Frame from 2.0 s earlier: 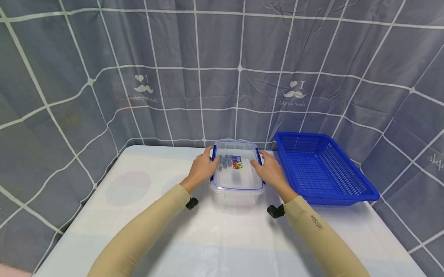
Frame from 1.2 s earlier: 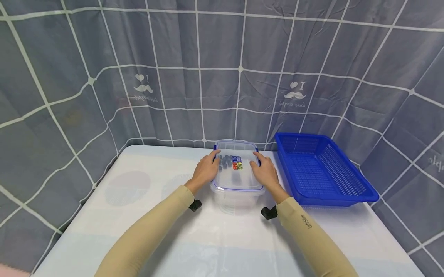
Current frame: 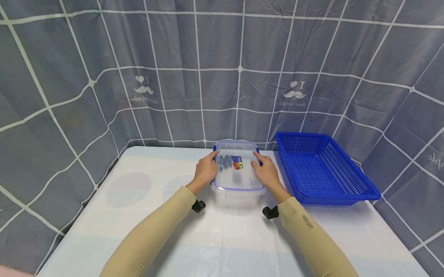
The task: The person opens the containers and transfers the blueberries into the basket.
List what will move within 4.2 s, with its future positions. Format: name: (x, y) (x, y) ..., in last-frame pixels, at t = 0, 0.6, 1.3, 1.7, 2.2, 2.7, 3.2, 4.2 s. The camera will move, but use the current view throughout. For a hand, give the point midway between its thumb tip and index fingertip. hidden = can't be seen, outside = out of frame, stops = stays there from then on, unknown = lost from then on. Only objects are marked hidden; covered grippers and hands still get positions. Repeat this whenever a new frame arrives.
right hand: (251, 156) (250, 156) (252, 156) (253, 156) (259, 155) (259, 155) (260, 156) (253, 161)

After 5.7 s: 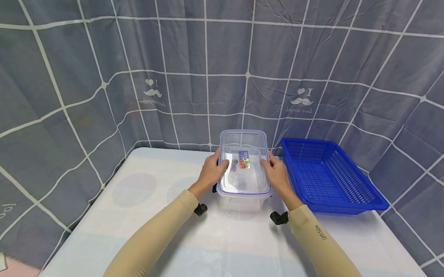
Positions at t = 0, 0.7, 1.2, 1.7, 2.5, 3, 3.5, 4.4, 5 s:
clear plastic lid with blue trim: (243, 162) (232, 150) (212, 146) (195, 152) (183, 162) (179, 167) (178, 170) stops
left hand: (221, 153) (210, 140) (188, 135) (172, 145) (162, 162) (159, 165) (158, 166) (161, 166) (162, 167)
right hand: (263, 154) (251, 142) (230, 139) (215, 151) (201, 157) (196, 164) (195, 170) (193, 174) (193, 173)

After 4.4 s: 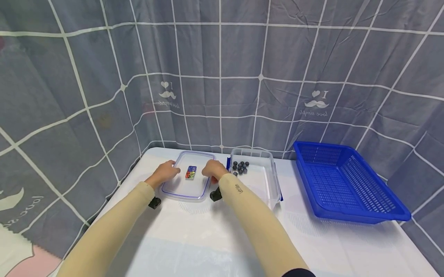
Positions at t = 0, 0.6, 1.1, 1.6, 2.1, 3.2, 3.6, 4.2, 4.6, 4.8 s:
left hand: (173, 166) (175, 167) (181, 163) (196, 161) (211, 161) (233, 160) stops
right hand: (205, 174) (205, 174) (203, 167) (208, 158) (220, 154) (246, 157) (246, 155) (243, 155) (244, 161) (245, 163)

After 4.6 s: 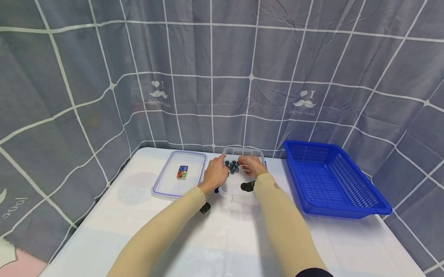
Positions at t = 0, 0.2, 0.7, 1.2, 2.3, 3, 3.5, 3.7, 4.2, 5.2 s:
blueberry: hidden hidden hidden hidden hidden hidden (236, 169) (236, 169) (234, 167) (241, 151)
right hand: (235, 160) (236, 162) (235, 165) (234, 168) (234, 170) (234, 170) (234, 169) (234, 168) (232, 166) (239, 151)

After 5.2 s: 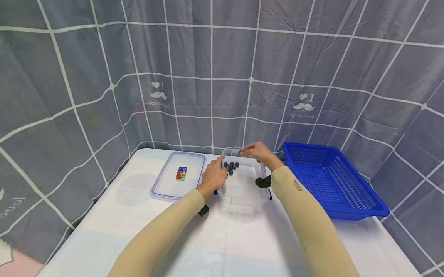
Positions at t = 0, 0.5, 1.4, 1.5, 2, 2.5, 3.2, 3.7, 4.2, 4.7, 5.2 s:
blueberry: (240, 153) (253, 148) (291, 152) (293, 154) (302, 162) (307, 171) (298, 173) stops
right hand: (239, 152) (252, 147) (290, 152) (292, 153) (301, 162) (306, 172) (307, 174) (294, 156) (275, 148) (257, 148) (243, 152)

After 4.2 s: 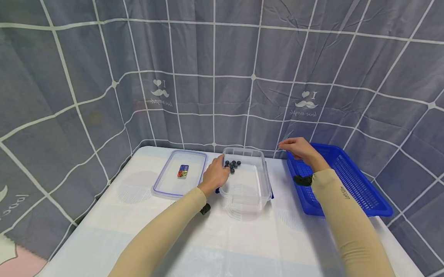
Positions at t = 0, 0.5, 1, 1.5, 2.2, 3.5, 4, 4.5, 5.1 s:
right hand: (277, 146) (259, 146) (245, 150) (235, 153) (231, 163) (231, 169) stops

